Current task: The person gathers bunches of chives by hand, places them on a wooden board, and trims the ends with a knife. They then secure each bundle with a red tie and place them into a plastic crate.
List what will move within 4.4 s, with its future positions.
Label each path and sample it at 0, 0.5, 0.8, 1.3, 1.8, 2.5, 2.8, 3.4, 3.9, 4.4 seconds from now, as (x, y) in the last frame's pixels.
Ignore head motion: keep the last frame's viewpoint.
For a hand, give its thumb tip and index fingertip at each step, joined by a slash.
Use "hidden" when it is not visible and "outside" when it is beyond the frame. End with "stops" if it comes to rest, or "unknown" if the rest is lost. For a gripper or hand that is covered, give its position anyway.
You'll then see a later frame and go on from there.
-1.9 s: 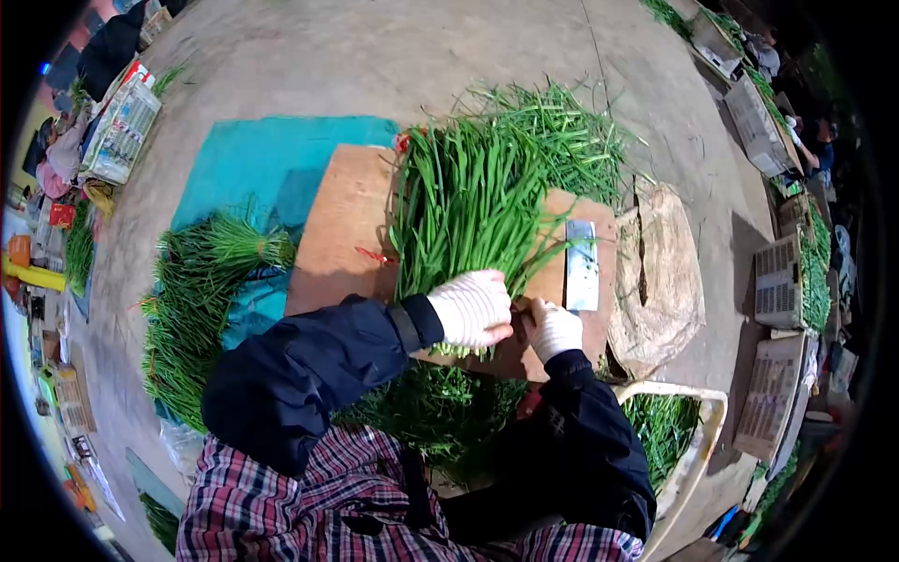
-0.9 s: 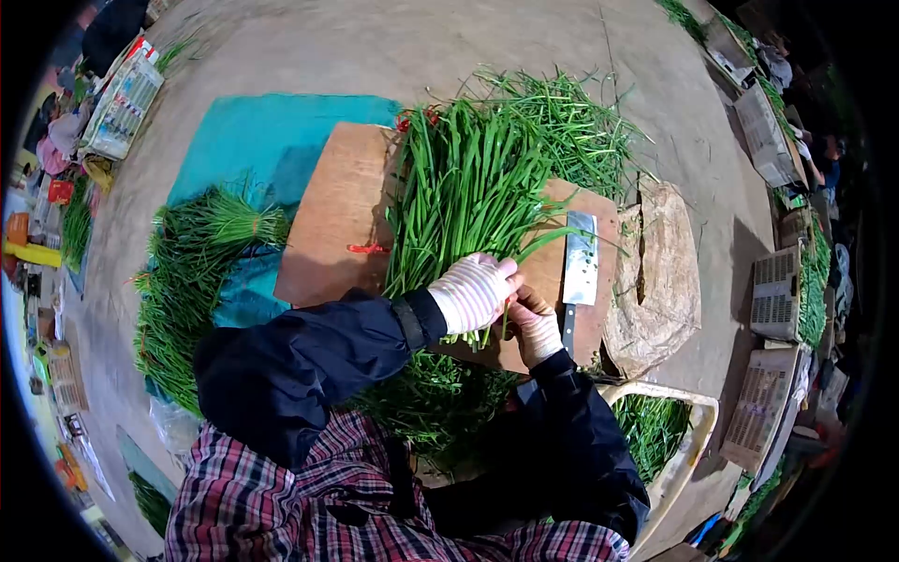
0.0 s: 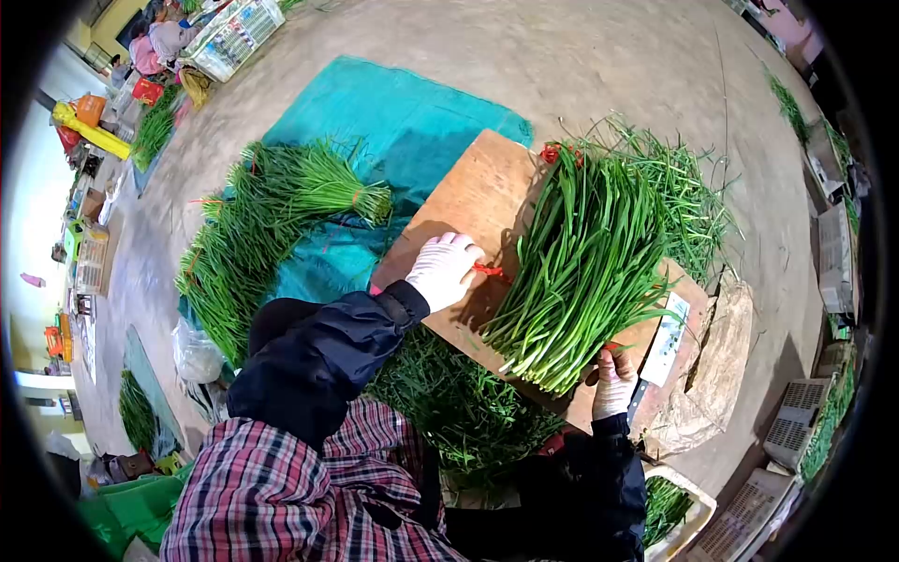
bunch of green chives: (582, 274) (582, 274) (582, 274) (583, 280) (574, 259) (577, 239) (568, 239) stops
red tie: (490, 271) (497, 268) (505, 277) (566, 335) (528, 305) (497, 247) stops
left hand: (470, 273)/(476, 255) (475, 268)/(475, 259) (479, 274)/(479, 267) (537, 296)/(532, 288) (500, 252)/(493, 244) (489, 252)/(490, 240) (493, 229)/(496, 230) (498, 220)/(499, 225) (481, 243)/(494, 237) (492, 246)/(497, 239)
right hand: (605, 350)/(602, 350) (606, 352)/(603, 354) (618, 351)/(613, 355) (567, 340)/(566, 342) (521, 312)/(521, 318) (502, 257)/(509, 251) (505, 256)/(511, 253) (507, 259)/(513, 259) stops

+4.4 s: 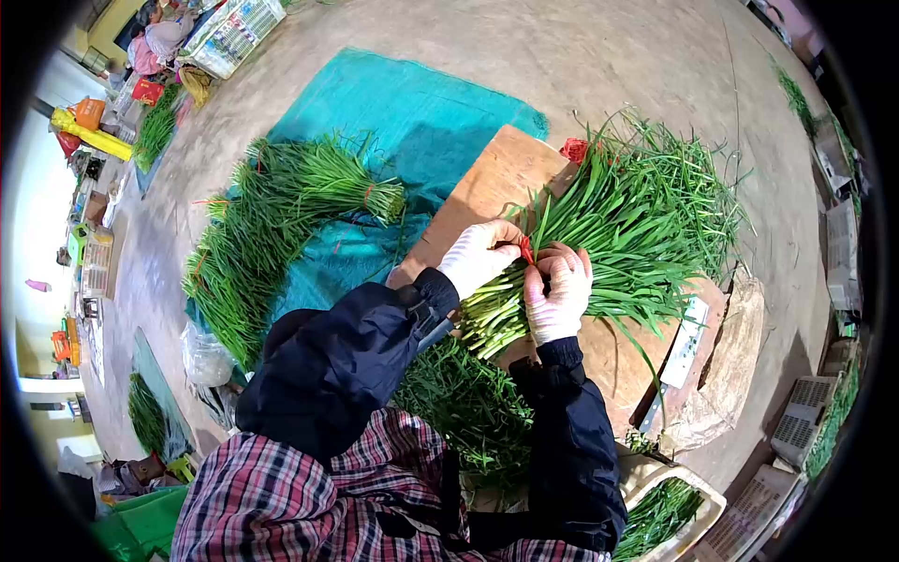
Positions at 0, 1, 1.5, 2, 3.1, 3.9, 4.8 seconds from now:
bunch of green chives: (593, 246) (593, 245) (594, 245) (592, 243) (621, 262) (604, 257) (611, 253)
red tie: (527, 249) (529, 249) (531, 251) (534, 254) hidden (530, 273) (519, 267)
left hand: (518, 252)/(523, 244) (517, 253)/(522, 242) (523, 253)/(529, 242) (529, 252)/(528, 242) (521, 269)/(525, 263) (521, 267)/(521, 262) (517, 319)/(530, 274)
right hand: (533, 268)/(541, 271) (536, 266)/(544, 269) (535, 267)/(541, 264) (536, 261)/(544, 260) (570, 293)/(590, 255) (527, 292)/(531, 277) (535, 287)/(540, 284)

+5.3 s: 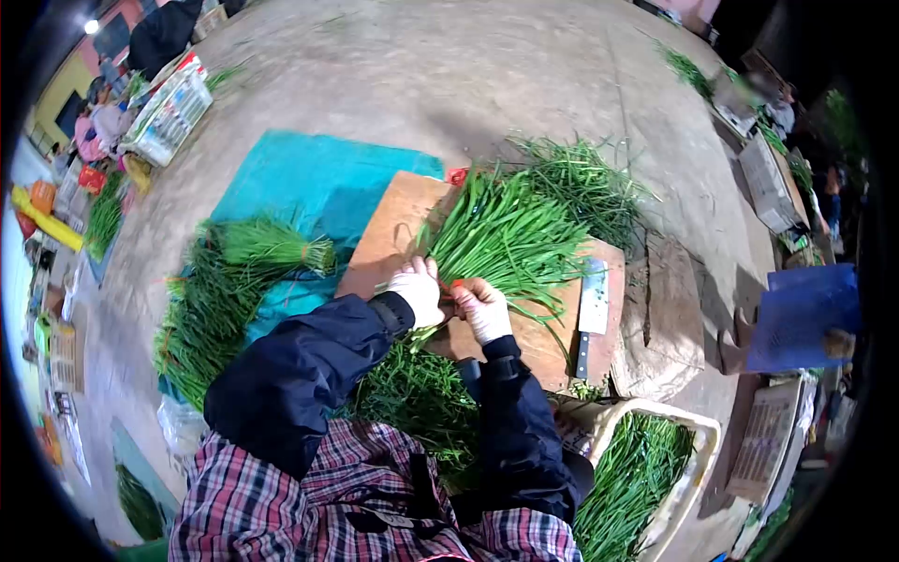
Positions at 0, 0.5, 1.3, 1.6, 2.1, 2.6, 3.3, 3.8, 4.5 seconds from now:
bunch of green chives: (492, 250) (479, 252) (481, 250) (484, 251) (521, 211) (546, 205) (502, 285) (490, 291) (506, 285)
red tie: (457, 285) (447, 296) (442, 292) (447, 298) (460, 317) (438, 312) (414, 307) stops
left hand: (438, 314)/(427, 259) (431, 317)/(426, 261) (448, 251)/(419, 235) (454, 258)/(440, 260) (474, 288)/(479, 229) (464, 255)/(473, 243) (454, 282)/(456, 244) (412, 329)/(423, 273) (415, 305)/(416, 258)
right hand: (455, 289)/(454, 292) (466, 297)/(461, 303) (494, 302)/(490, 316) (485, 282)/(482, 307) (507, 295)/(520, 266) (513, 286)/(519, 281) (457, 308)/(452, 319) (429, 337)/(423, 348) (419, 292)/(413, 294)

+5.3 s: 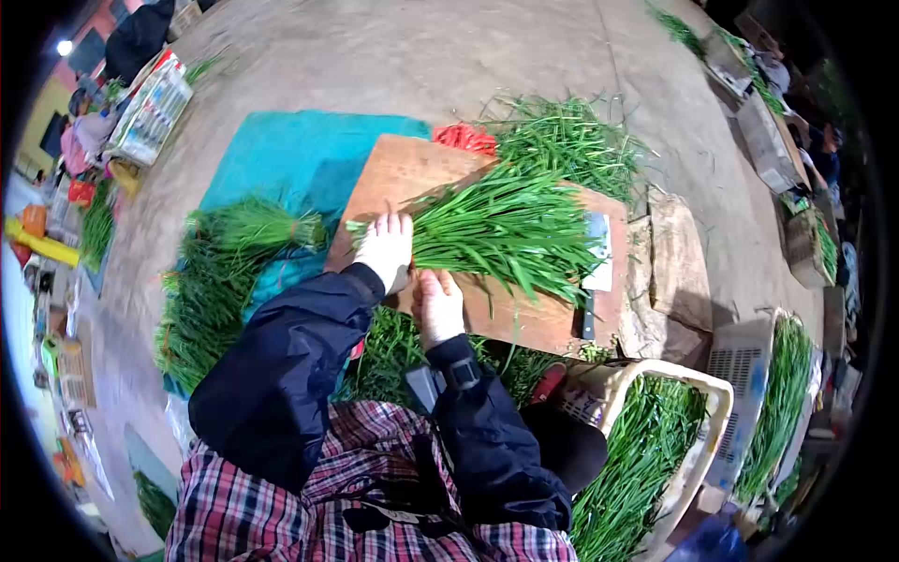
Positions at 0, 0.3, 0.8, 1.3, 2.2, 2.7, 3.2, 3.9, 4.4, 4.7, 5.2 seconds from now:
bunch of green chives: (492, 232) (485, 238) (493, 238) (495, 232) (490, 239) (489, 242) (493, 259) (484, 271) (483, 279) (477, 285) (468, 283)
red tie: (412, 267) (413, 265) (408, 256) (409, 258) (409, 261) (404, 265) (404, 272) (403, 311) (401, 340) hidden hidden
left hand: (406, 266)/(403, 215) (407, 272)/(405, 215) (405, 277)/(408, 219) (397, 247)/(393, 226) (393, 253)/(391, 220) (401, 269)/(394, 220) (404, 292)/(400, 244) (439, 297)/(418, 259) (438, 306)/(419, 270) (439, 318)/(416, 267) (437, 321)/(417, 269)
right hand: (423, 267)/(419, 276) (422, 289)/(422, 301) (406, 280)/(408, 291) (386, 190)/(388, 202) (408, 287)/(402, 284) (407, 314)/(404, 320) (437, 345)/(440, 340) (432, 309)/(442, 305) (426, 388)/(433, 376) (520, 270)/(513, 268) (501, 244)/(502, 237)

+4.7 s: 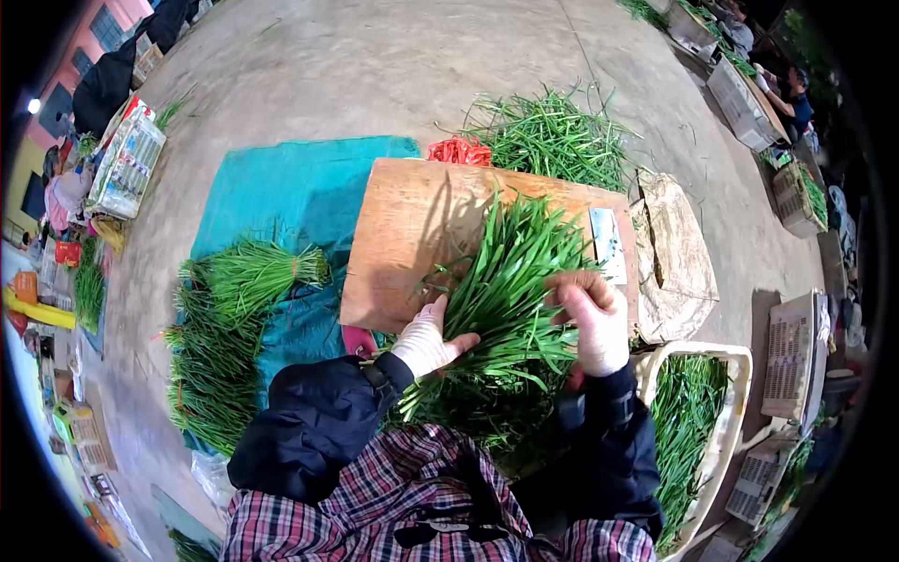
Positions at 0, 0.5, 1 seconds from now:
bunch of green chives: (506, 302) (498, 303) (484, 311)
left hand: (474, 342)/(439, 294) (474, 346)/(441, 295) (453, 321)/(435, 284)
right hand: (563, 289)/(553, 287) (529, 261)/(528, 253) (497, 270)/(498, 263)

